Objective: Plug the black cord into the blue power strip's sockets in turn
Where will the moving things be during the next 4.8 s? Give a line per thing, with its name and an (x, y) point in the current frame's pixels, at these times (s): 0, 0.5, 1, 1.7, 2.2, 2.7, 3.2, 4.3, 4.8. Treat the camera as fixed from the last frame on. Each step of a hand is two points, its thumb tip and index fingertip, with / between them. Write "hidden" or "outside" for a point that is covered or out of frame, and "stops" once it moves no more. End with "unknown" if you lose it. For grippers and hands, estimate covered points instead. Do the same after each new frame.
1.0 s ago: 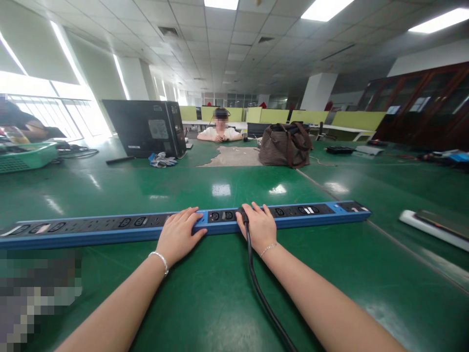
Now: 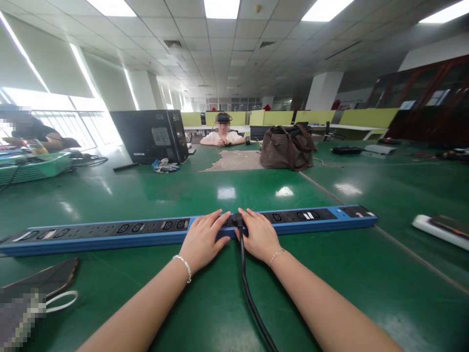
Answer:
black power cord with plug: (243, 274) (243, 271) (242, 272) (243, 271) (231, 271) (167, 276) (174, 274) (180, 278) (182, 278)
left hand: (228, 237)/(230, 213) (238, 224)/(241, 214) (238, 224)/(240, 214) (238, 223)/(241, 214) (229, 213)/(231, 203) (194, 220)/(194, 211) (196, 222)/(197, 212) (199, 226)/(198, 217) (200, 228)/(199, 217)

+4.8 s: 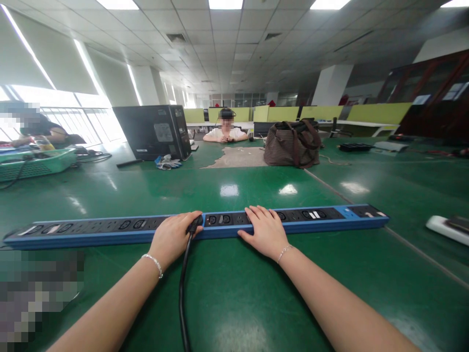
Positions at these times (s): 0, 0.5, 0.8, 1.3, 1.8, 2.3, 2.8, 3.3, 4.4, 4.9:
black power cord with plug: (182, 276) (183, 277) (184, 274) (184, 273) (184, 273) (183, 278) (108, 284) (120, 288) (122, 285) (116, 285)
left hand: (202, 226)/(201, 215) (201, 224)/(200, 215) (202, 225)/(200, 215) (198, 223)/(200, 213) (200, 224)/(200, 214) (198, 223)/(198, 212) (147, 219)/(149, 211) (155, 224)/(157, 214) (155, 224)/(155, 215) (142, 219)/(140, 209)

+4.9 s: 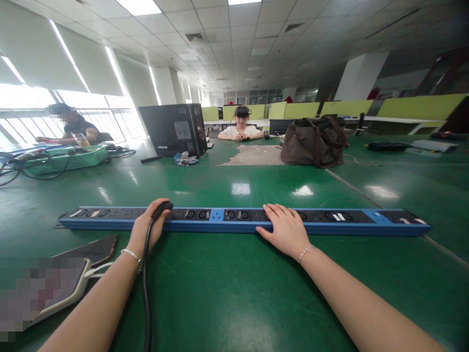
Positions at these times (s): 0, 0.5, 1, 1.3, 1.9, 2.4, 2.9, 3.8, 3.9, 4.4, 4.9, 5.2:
black power cord with plug: (145, 266) (195, 268) (195, 270) (197, 269) (201, 266) (203, 268) (202, 269) (205, 264) (203, 264) (203, 264) (247, 263) (273, 267)
left hand: (167, 210)/(165, 201) (219, 214)/(218, 203) (219, 217)/(218, 207) (221, 222)/(218, 207) (209, 227)/(215, 206) (209, 227)/(214, 209) (208, 223)/(215, 208) (213, 223)/(213, 210) (212, 223)/(213, 210) (212, 223)/(214, 210) (219, 225)/(214, 210) unknown
right hand: (259, 227)/(264, 207) (258, 226)/(263, 207) (258, 226)/(263, 207) (259, 227)/(263, 207) (213, 223)/(212, 212) (212, 219)/(210, 214) (214, 220)/(211, 214) (217, 213)/(213, 205) (216, 213)/(212, 205) (217, 214)/(212, 205) (251, 207)/(251, 198) (265, 210)/(262, 202)

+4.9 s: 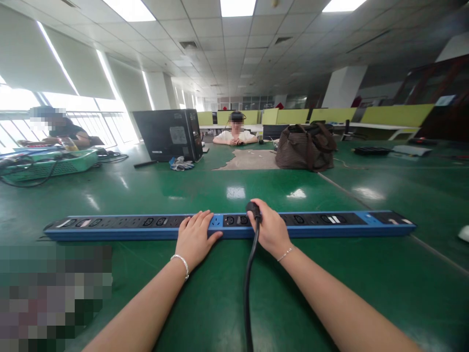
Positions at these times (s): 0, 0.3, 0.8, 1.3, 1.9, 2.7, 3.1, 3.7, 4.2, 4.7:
black power cord with plug: (248, 270) (274, 272) (259, 270) (258, 273) (263, 275) stops
right hand: (251, 212)/(250, 203) (264, 215)/(261, 206) (257, 216)/(254, 209) (257, 219)/(253, 211) stops

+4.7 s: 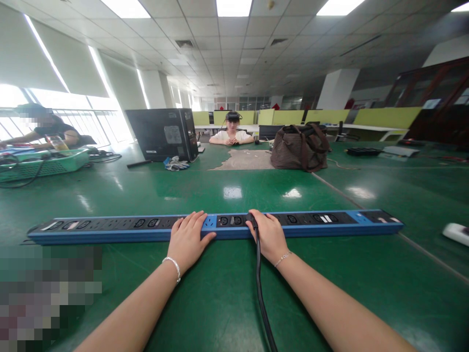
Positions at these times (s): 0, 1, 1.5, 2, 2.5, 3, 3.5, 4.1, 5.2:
black power cord with plug: (258, 274) (259, 275) (259, 276) (257, 275) (275, 273) (360, 281) (347, 281) (348, 280) (337, 292)
right hand: (248, 221)/(247, 213) (249, 220)/(248, 213) (249, 220)/(247, 212) (248, 222)/(247, 213) (265, 207)/(265, 199) (316, 204)/(310, 203) (310, 209)/(305, 205) (310, 210)/(305, 205) (307, 217)/(301, 210)

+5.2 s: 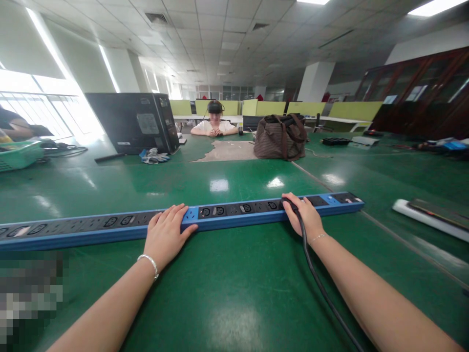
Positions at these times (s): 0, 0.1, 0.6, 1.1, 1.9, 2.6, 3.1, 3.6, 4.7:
black power cord with plug: (311, 266) (313, 267) (314, 267) (315, 266) (309, 260) (319, 254) (366, 261) (359, 258) (359, 265)
right hand: (286, 202)/(281, 197) (285, 203)/(280, 198) (285, 202)/(283, 196) (285, 202)/(283, 197) (284, 203)/(284, 195) (295, 194)/(289, 193) (334, 193)/(325, 191) (322, 194)/(317, 192) (321, 197)/(316, 193)

